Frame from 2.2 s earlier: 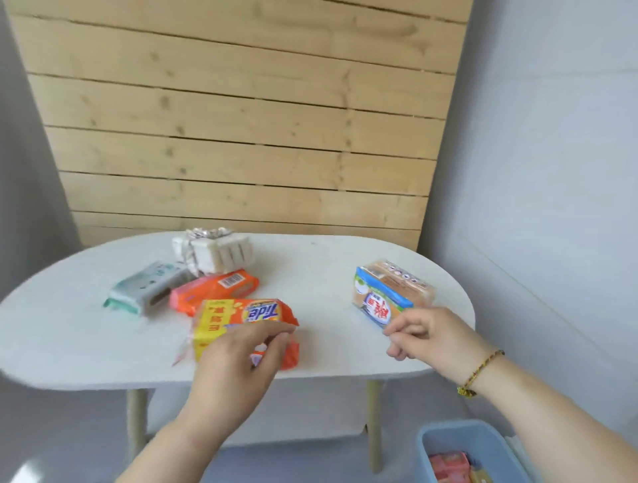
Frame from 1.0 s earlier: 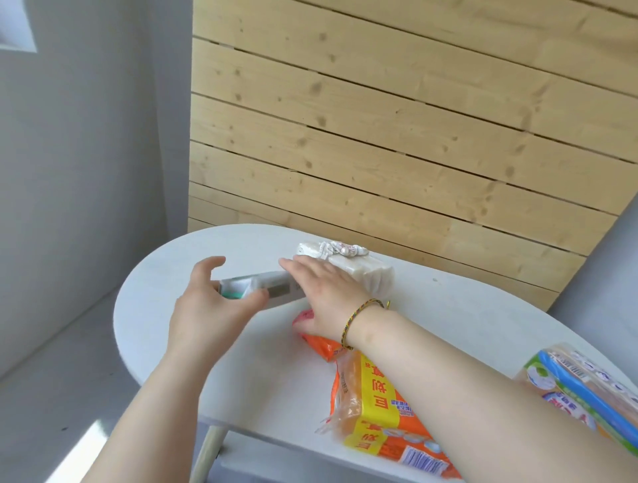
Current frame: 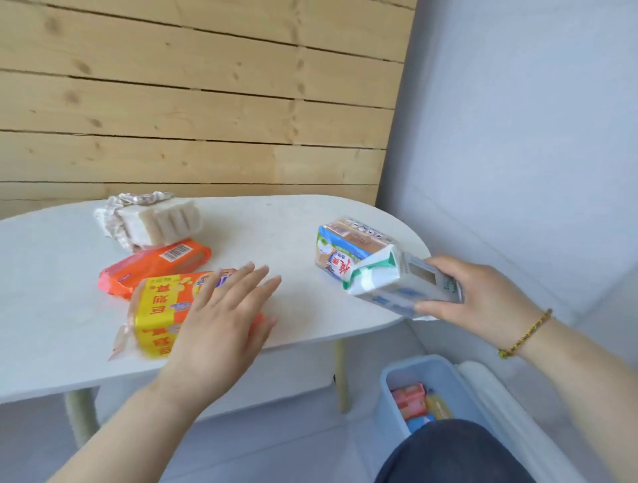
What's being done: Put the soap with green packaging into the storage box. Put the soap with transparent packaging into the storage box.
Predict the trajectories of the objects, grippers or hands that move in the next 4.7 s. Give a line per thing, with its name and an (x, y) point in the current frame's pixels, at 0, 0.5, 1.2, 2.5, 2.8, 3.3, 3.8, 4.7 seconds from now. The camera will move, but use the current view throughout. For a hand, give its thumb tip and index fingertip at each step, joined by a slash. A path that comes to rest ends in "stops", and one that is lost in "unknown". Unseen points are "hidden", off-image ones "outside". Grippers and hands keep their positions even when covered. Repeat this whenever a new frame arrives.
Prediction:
green and white soap pack: (404, 284) (515, 413) (480, 452) (472, 448) (470, 442) (473, 445) (488, 451) (489, 457)
left hand: (281, 308)/(273, 290) (415, 423)/(419, 407) (420, 435)/(416, 408) (421, 437)/(419, 417) (421, 436)/(418, 418) (420, 436)/(418, 417) (420, 436)/(417, 416) (411, 390)/(413, 384)
right hand: (408, 308)/(400, 275) (515, 435)/(524, 423) (487, 473)/(495, 460) outside/(480, 447) (474, 468)/(477, 436) (474, 463)/(478, 432) outside/(490, 446) (500, 426)/(486, 422)

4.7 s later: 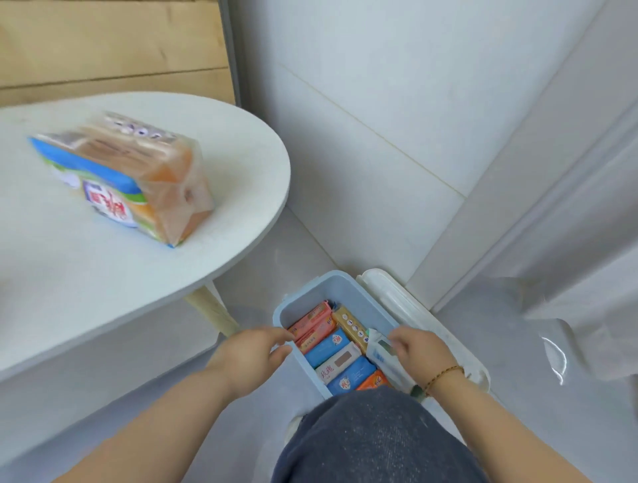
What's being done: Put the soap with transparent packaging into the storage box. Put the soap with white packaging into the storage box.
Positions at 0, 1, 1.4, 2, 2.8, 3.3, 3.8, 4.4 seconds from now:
transparent soap pack with blue label: (128, 179) (200, 188) (191, 171) (369, 256) (309, 332) (313, 325) (313, 316) (313, 316)
left hand: (291, 334)/(298, 323) outside outside (250, 323)/(265, 305) (280, 331)/(277, 301) (280, 335)/(279, 301) (259, 312)/(276, 295) outside
right hand: (394, 337)/(383, 334) (96, 201)/(123, 119) (104, 178)/(121, 87) (358, 280)/(360, 201) (321, 321)/(287, 300) (323, 330)/(296, 299) (338, 274)/(316, 260) outside

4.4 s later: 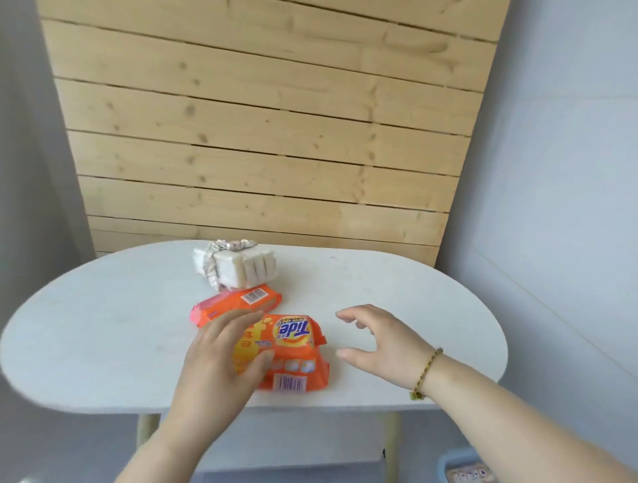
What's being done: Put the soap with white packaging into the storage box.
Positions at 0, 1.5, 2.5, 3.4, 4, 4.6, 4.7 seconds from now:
white wrapped soap bundle: (235, 265) (343, 246) outside outside outside outside outside
yellow and orange Tide soap pack: (279, 352) (322, 345) (362, 341) hidden hidden hidden hidden
left hand: (269, 349)/(266, 313) (311, 358)/(294, 297) outside outside stops
right hand: (332, 345)/(328, 310) (344, 257)/(358, 218) outside outside outside outside outside

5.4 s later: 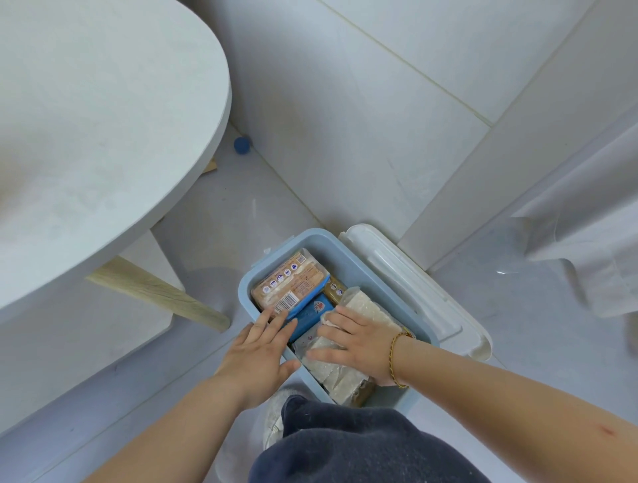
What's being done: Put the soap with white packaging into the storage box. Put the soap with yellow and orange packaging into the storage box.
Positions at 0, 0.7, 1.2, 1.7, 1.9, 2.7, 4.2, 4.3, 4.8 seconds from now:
green and white soap pack: hidden (395, 336) (388, 331) (381, 326) (377, 327) (374, 322) hidden hidden hidden
white wrapped soap bundle: (351, 347) (323, 321) stops
right hand: (362, 363)/(299, 344) (338, 330)/(325, 285) (358, 333)/(358, 285) (384, 332)/(392, 313) (385, 331)/(382, 319) (364, 359)/(376, 308) unknown

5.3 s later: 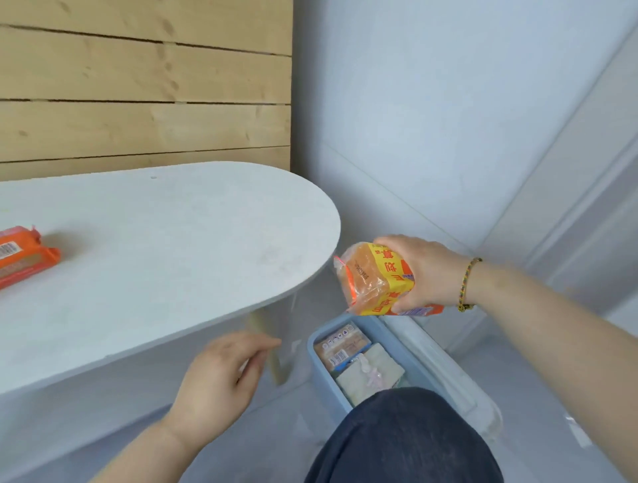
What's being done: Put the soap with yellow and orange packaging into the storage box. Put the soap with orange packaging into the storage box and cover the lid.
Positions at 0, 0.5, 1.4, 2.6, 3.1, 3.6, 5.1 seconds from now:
yellow and orange Tide soap pack: (387, 280) (417, 382) (396, 404) stops
orange soap pack: (22, 256) (22, 256) (22, 256) (22, 256) (22, 256) (22, 256) (73, 229)
left hand: (264, 349)/(279, 348) (335, 388)/(342, 360) (339, 401)/(344, 372) (343, 404)/(346, 373) (335, 364)/(341, 345) (22, 323)/(35, 306) (54, 316)/(57, 279)
right hand: (385, 308)/(366, 243) (413, 389)/(394, 357) (385, 380)/(376, 369) (363, 365)/(360, 339) (397, 338)/(386, 339) (206, 256)/(187, 260) (59, 238)/(48, 206)

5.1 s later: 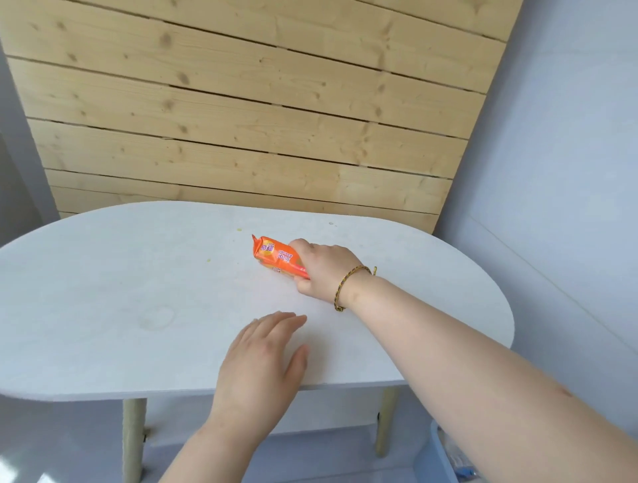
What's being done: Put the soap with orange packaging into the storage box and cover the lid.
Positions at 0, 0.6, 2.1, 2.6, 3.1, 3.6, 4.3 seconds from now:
orange soap pack: (283, 258) (587, 397) (503, 433) (504, 426) (488, 416) (506, 433) (491, 425)
left hand: (303, 337)/(305, 305) (485, 447)/(498, 437) (464, 479)/(453, 437) (464, 481)/(454, 441) (465, 481)/(455, 440) (467, 482)/(457, 442) (462, 481)/(451, 441)
right hand: (296, 269)/(291, 242) (572, 419)/(572, 383) (505, 431)/(498, 422) (491, 431)/(508, 406) (477, 429)/(492, 403) outside (495, 425)/(497, 414)

